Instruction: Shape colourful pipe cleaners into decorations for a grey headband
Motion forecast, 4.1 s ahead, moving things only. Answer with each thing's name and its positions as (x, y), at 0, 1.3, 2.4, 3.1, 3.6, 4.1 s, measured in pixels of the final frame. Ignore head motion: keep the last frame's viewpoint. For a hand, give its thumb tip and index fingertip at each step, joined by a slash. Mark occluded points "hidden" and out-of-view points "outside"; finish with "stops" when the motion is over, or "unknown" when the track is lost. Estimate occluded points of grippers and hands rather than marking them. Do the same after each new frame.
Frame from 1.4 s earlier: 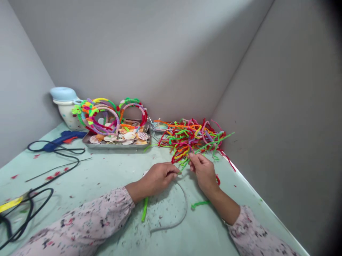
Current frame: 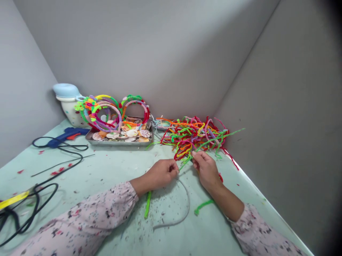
long light green pipe cleaner: (209, 144) (195, 151) (189, 153) (194, 154) (197, 151) (199, 150)
left hand: (175, 173)/(177, 175) (175, 170)/(175, 174) (175, 167)/(175, 170) (177, 159)/(179, 168) (179, 164)/(175, 172) (178, 170)/(175, 175)
right hand: (194, 152)/(195, 161) (190, 152)/(191, 162) (181, 158)/(186, 170) (186, 156)/(188, 167) (191, 154)/(188, 158) (195, 151)/(195, 160)

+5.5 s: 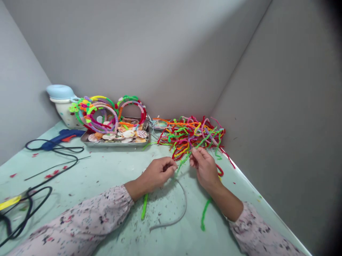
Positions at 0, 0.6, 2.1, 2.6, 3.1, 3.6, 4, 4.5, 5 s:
long light green pipe cleaner: (190, 153) (182, 154) (166, 142) (165, 141) (166, 144) (166, 147) (164, 148) (163, 147) (166, 148)
scissors with red and yellow handles: (218, 170) (218, 170) (203, 168) (202, 171) (210, 179) (211, 169) (215, 177) (217, 147) (220, 142)
left hand: (175, 168)/(177, 171) (176, 166)/(175, 168) (172, 157)/(169, 156) (171, 157)/(169, 156) (170, 157)/(168, 156) (171, 157)/(169, 157) (171, 158)/(169, 158) (170, 158)/(168, 158) (172, 161)/(169, 161)
right hand: (194, 149)/(193, 157) (179, 159)/(180, 164) (210, 172)/(199, 162) (205, 175)/(198, 165) (211, 183)/(199, 176) (211, 175)/(200, 165) (216, 182)/(208, 172) (210, 149)/(206, 137) (226, 132)/(209, 131)

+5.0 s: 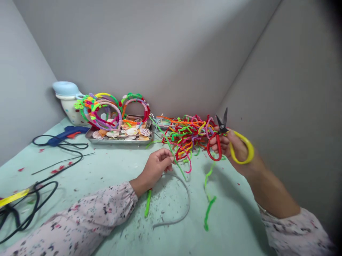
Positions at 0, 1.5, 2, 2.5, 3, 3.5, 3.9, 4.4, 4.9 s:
scissors with red and yellow handles: (227, 139) (188, 163) (188, 163) (188, 164) (188, 163) (189, 164) (188, 164) (189, 164) (198, 159)
right hand: (233, 129)/(214, 128) (191, 166)/(183, 155) (191, 166)/(182, 155) (191, 165)/(182, 155) (191, 165)/(183, 154) (190, 167)/(182, 154) (189, 167)/(182, 154) (189, 167)/(182, 156) (189, 160)/(188, 147)

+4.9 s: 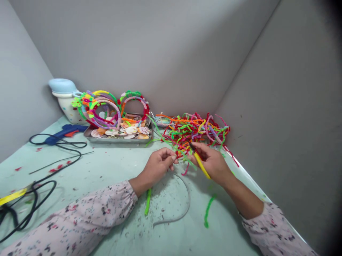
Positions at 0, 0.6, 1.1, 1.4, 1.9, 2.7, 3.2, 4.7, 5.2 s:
long light green pipe cleaner: (166, 143) (162, 144) (168, 141) (168, 143) (168, 144) (163, 141) (164, 143) (173, 150) (173, 150)
scissors with red and yellow handles: (198, 157) (182, 163) (192, 158) (190, 160) (188, 160) (189, 160) (190, 159) (186, 160) (186, 160)
left hand: (177, 157)/(176, 159) (164, 146)/(164, 146) (165, 146)/(165, 148) (179, 157)/(176, 159) (172, 150)/(171, 156) (176, 153)/(176, 157) (172, 150)/(172, 158) (174, 158)/(172, 151) (172, 158)/(172, 151)
right hand: (189, 158)/(188, 146) (180, 168)/(178, 155) (187, 161)/(185, 148) (184, 163)/(183, 149) (185, 165)/(181, 152) (181, 164)/(181, 151) (182, 162)/(183, 151) (187, 166)/(181, 152) (188, 167)/(181, 153)

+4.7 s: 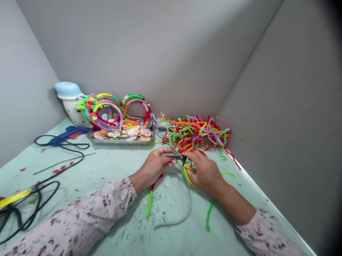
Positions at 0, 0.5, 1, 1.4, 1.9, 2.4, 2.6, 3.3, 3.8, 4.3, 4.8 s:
long light green pipe cleaner: (174, 151) (174, 151) (175, 151) (174, 150) (174, 149) (179, 150) (189, 151) (190, 156) (190, 158) (185, 153) (177, 148)
scissors with red and yellow handles: (187, 162) (187, 162) (187, 161) (187, 160) (186, 161) (195, 159) (197, 154) (198, 154) (199, 155) (193, 159) (189, 161)
left hand: (175, 159)/(174, 153) (174, 159)/(173, 153) (175, 159)/(176, 153) (179, 160)/(177, 150) (179, 160)/(176, 149) (181, 162)/(179, 159) (186, 169)/(185, 166) (188, 172)/(187, 170) (187, 172)/(189, 171) (183, 165)/(187, 162) (178, 158)/(180, 157)
right hand: (189, 168)/(183, 154) (189, 168)/(183, 154) (189, 168)/(183, 154) (188, 167)/(183, 153) (187, 167)/(183, 153) (187, 159)/(191, 147) (187, 159)/(191, 146) (187, 157)/(193, 146) (188, 155)/(195, 145) (184, 161)/(190, 149) (186, 164)/(187, 152)

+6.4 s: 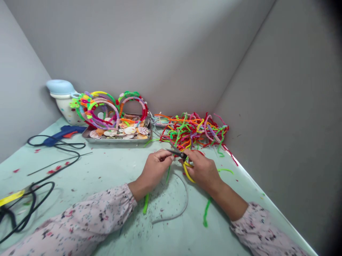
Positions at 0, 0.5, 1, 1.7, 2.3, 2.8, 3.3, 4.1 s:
long light green pipe cleaner: (175, 146) (177, 147) (179, 146) (180, 147) stops

